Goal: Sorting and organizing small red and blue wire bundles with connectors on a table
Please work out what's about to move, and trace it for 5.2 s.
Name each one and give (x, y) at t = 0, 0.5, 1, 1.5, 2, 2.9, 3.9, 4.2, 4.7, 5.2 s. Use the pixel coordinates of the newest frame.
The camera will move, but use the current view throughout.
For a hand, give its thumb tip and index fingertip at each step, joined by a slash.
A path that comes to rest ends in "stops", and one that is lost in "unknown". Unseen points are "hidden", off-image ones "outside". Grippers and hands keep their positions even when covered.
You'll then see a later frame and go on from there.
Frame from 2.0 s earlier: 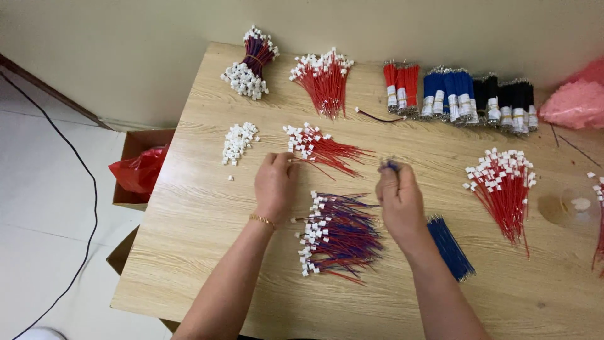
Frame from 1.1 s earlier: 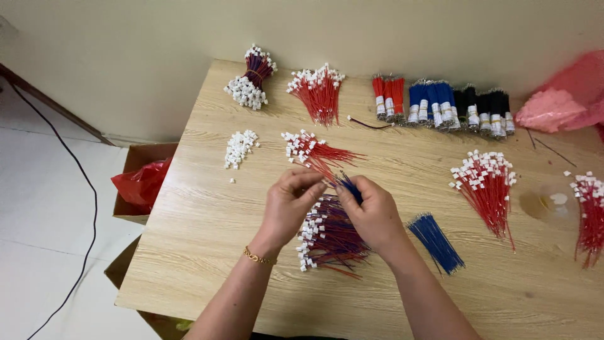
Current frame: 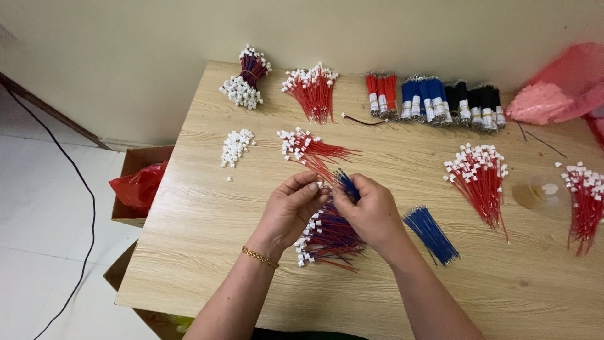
small bunch of blue wires: (348, 187) (348, 186) (352, 175) (368, 160) (348, 169) (350, 189) (346, 192) (345, 191) (346, 189) (338, 193)
red wire with white connector: hidden hidden hidden hidden (315, 170) (329, 190) (329, 194) (329, 194) (329, 191) (326, 197)
left hand: (315, 186)/(316, 177) (318, 188)/(318, 179) (316, 194)/(316, 186) (301, 157)/(303, 158) (298, 159)/(302, 154) (316, 190)/(318, 177) (316, 193)/(316, 182) (316, 193)/(315, 181) (316, 191)/(315, 180) (317, 195)/(314, 186)
right hand: (334, 190)/(338, 191) (334, 190)/(341, 189) (347, 179)/(341, 188) (364, 163)/(358, 168) (341, 174)/(341, 177) (339, 190)/(340, 187) (337, 198)/(338, 196) (334, 196)/(335, 197) (333, 193)/(337, 196) (329, 193)/(333, 197)

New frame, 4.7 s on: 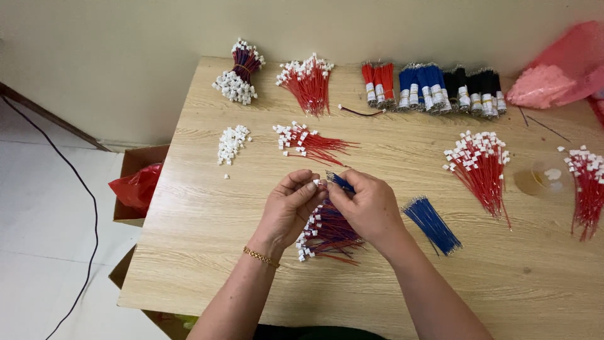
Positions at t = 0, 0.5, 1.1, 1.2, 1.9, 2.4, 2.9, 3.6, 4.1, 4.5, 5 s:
small bunch of blue wires: (343, 183) (335, 188) (343, 190) (350, 184) (340, 206) (348, 213) (344, 221) (329, 208) (338, 196) (332, 200) (334, 199)
red wire with white connector: hidden hidden hidden hidden (318, 237) (323, 217) (324, 220) (320, 209) (315, 200) (313, 201) (318, 203)
left hand: (313, 186)/(312, 174) (314, 189)/(311, 181) (326, 241)/(315, 226) (318, 237)/(313, 230) (312, 239)/(312, 233) (311, 226)/(320, 217) (320, 223)/(323, 218) (316, 211)/(318, 209) (304, 201)/(308, 194) (303, 203)/(304, 189) (308, 205)/(309, 191)
right hand: (330, 188)/(334, 190) (326, 188)/(330, 191) (337, 190)/(338, 194) (342, 186)/(340, 190) (336, 208)/(333, 209) (334, 221)/(331, 217) (327, 226)/(325, 222) (325, 211)/(324, 217) (325, 198)/(325, 199) (320, 201)/(319, 197) (322, 204)/(327, 202)

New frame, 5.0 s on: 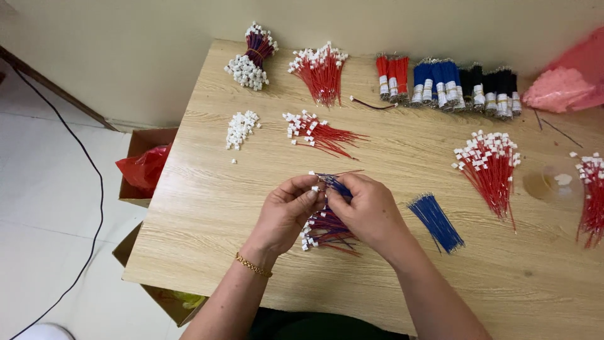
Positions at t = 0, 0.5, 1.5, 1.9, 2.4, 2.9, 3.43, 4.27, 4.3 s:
small bunch of blue wires: (341, 189) (339, 179) (352, 163) (342, 177) (351, 181) (347, 186) (346, 185) (345, 179) (345, 179)
red wire with white connector: (316, 147) (316, 147) (308, 144) (328, 175) (334, 184) (332, 187) (332, 186) stops
left hand: (314, 193)/(316, 179) (323, 191)/(324, 179) (294, 150)/(292, 147) (319, 175)/(321, 167) (321, 182)/(325, 177) (317, 182)/(321, 173) stops
right hand: (329, 193)/(333, 191) (333, 182)/(332, 191) (350, 164)/(344, 173) (337, 177)/(335, 183) (338, 186)/(337, 184) (336, 187)/(339, 186) (336, 185)/(341, 186) (337, 181)/(342, 181) (338, 180)/(342, 180)

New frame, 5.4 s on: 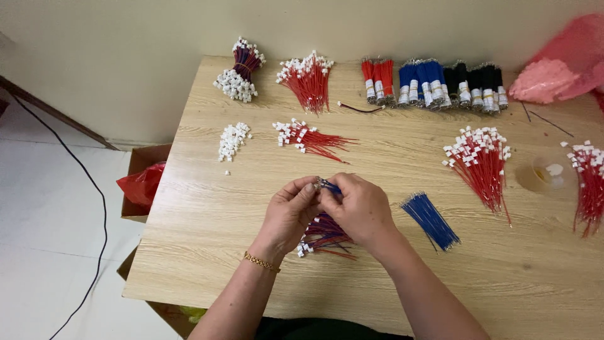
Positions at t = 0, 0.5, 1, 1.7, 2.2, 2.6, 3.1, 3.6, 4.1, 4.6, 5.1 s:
small bunch of blue wires: (331, 188) (335, 186) (374, 148) (345, 158) (340, 164) (348, 181) (351, 188) (352, 186) (346, 184) (341, 169) (340, 161)
red wire with white connector: hidden hidden hidden (321, 149) (331, 162) (331, 183) (330, 188) (333, 187) (333, 187) (327, 174) hidden
left hand: (310, 186)/(316, 179) (320, 190)/(322, 184) (298, 159)/(297, 151) (305, 152)/(306, 149) (328, 166)/(329, 161) (324, 181)/(328, 176) (315, 185)/(319, 173) (319, 186)/(323, 174) (322, 186)/(325, 175) (319, 174)/(322, 166) (304, 151)/(304, 143)
right hand: (324, 191)/(328, 190) (327, 184)/(330, 185) (370, 149)/(362, 157) (338, 160)/(337, 165) (336, 170)/(335, 174) (331, 185)/(332, 182) (334, 193)/(335, 189) (337, 193)/(340, 189) (335, 191)/(338, 189) (327, 176)/(330, 178) (338, 167)/(337, 171)

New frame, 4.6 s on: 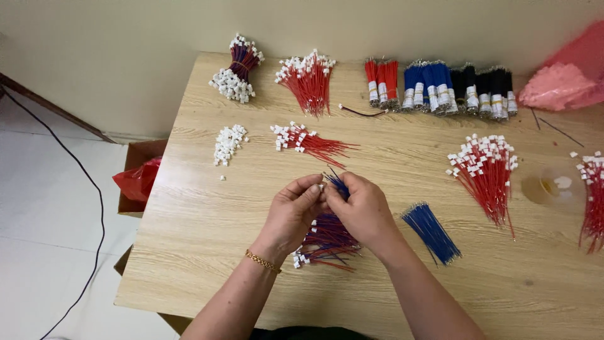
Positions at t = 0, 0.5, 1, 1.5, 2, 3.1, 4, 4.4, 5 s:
small bunch of blue wires: (340, 185) (340, 173) (352, 159) (354, 175) (352, 192) (354, 207) (349, 200) (348, 195) (340, 189)
red wire with white connector: hidden hidden (322, 158) (318, 164) (322, 190) (327, 209) (329, 202) (327, 196) (326, 189)
left hand: (317, 188)/(321, 178) (303, 158)/(302, 149) (304, 155)/(304, 151) (301, 150)/(302, 146) (325, 187)/(326, 183) (311, 191)/(323, 193) (318, 192)/(326, 191) stops
right hand: (325, 193)/(329, 194) (338, 180)/(336, 183) (348, 163)/(343, 169) (340, 176)/(343, 175) (333, 196)/(335, 192) (338, 211)/(344, 210) (337, 204)/(342, 204) (331, 202)/(336, 201) (328, 195)/(334, 194)

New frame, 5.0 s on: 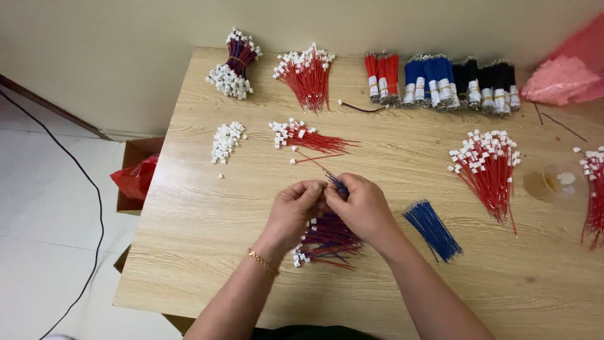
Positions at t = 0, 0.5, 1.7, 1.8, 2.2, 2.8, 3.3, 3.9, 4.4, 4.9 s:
small bunch of blue wires: (339, 186) (347, 166) (347, 200) (346, 202) (345, 209) (344, 206) (339, 203) (354, 164) (346, 181) (346, 196)
red wire with white connector: (312, 161) (313, 162) (327, 195) (325, 197) (324, 199) (324, 198) (324, 197) hidden hidden hidden
red wire with white connector: (317, 158) (317, 158) (317, 158) (317, 158) (317, 158) (317, 158) (317, 158) (317, 158) (316, 167) (325, 194)
left hand: (319, 185)/(325, 188) (294, 156)/(290, 148) (318, 198)/(319, 192) (312, 198)/(317, 190) (310, 199)/(316, 186) (311, 199)/(317, 187) (316, 200)/(320, 192) (295, 171)/(289, 158) (301, 171)/(299, 160) (315, 195)/(318, 188)
right hand: (326, 192)/(332, 192) (338, 164)/(337, 175) (330, 204)/(331, 201) (328, 207)/(330, 204) (325, 214)/(330, 212) (329, 209)/(334, 209) (328, 205)/(332, 205) (356, 169)/(348, 170) (336, 185)/(336, 182) (330, 202)/(331, 196)

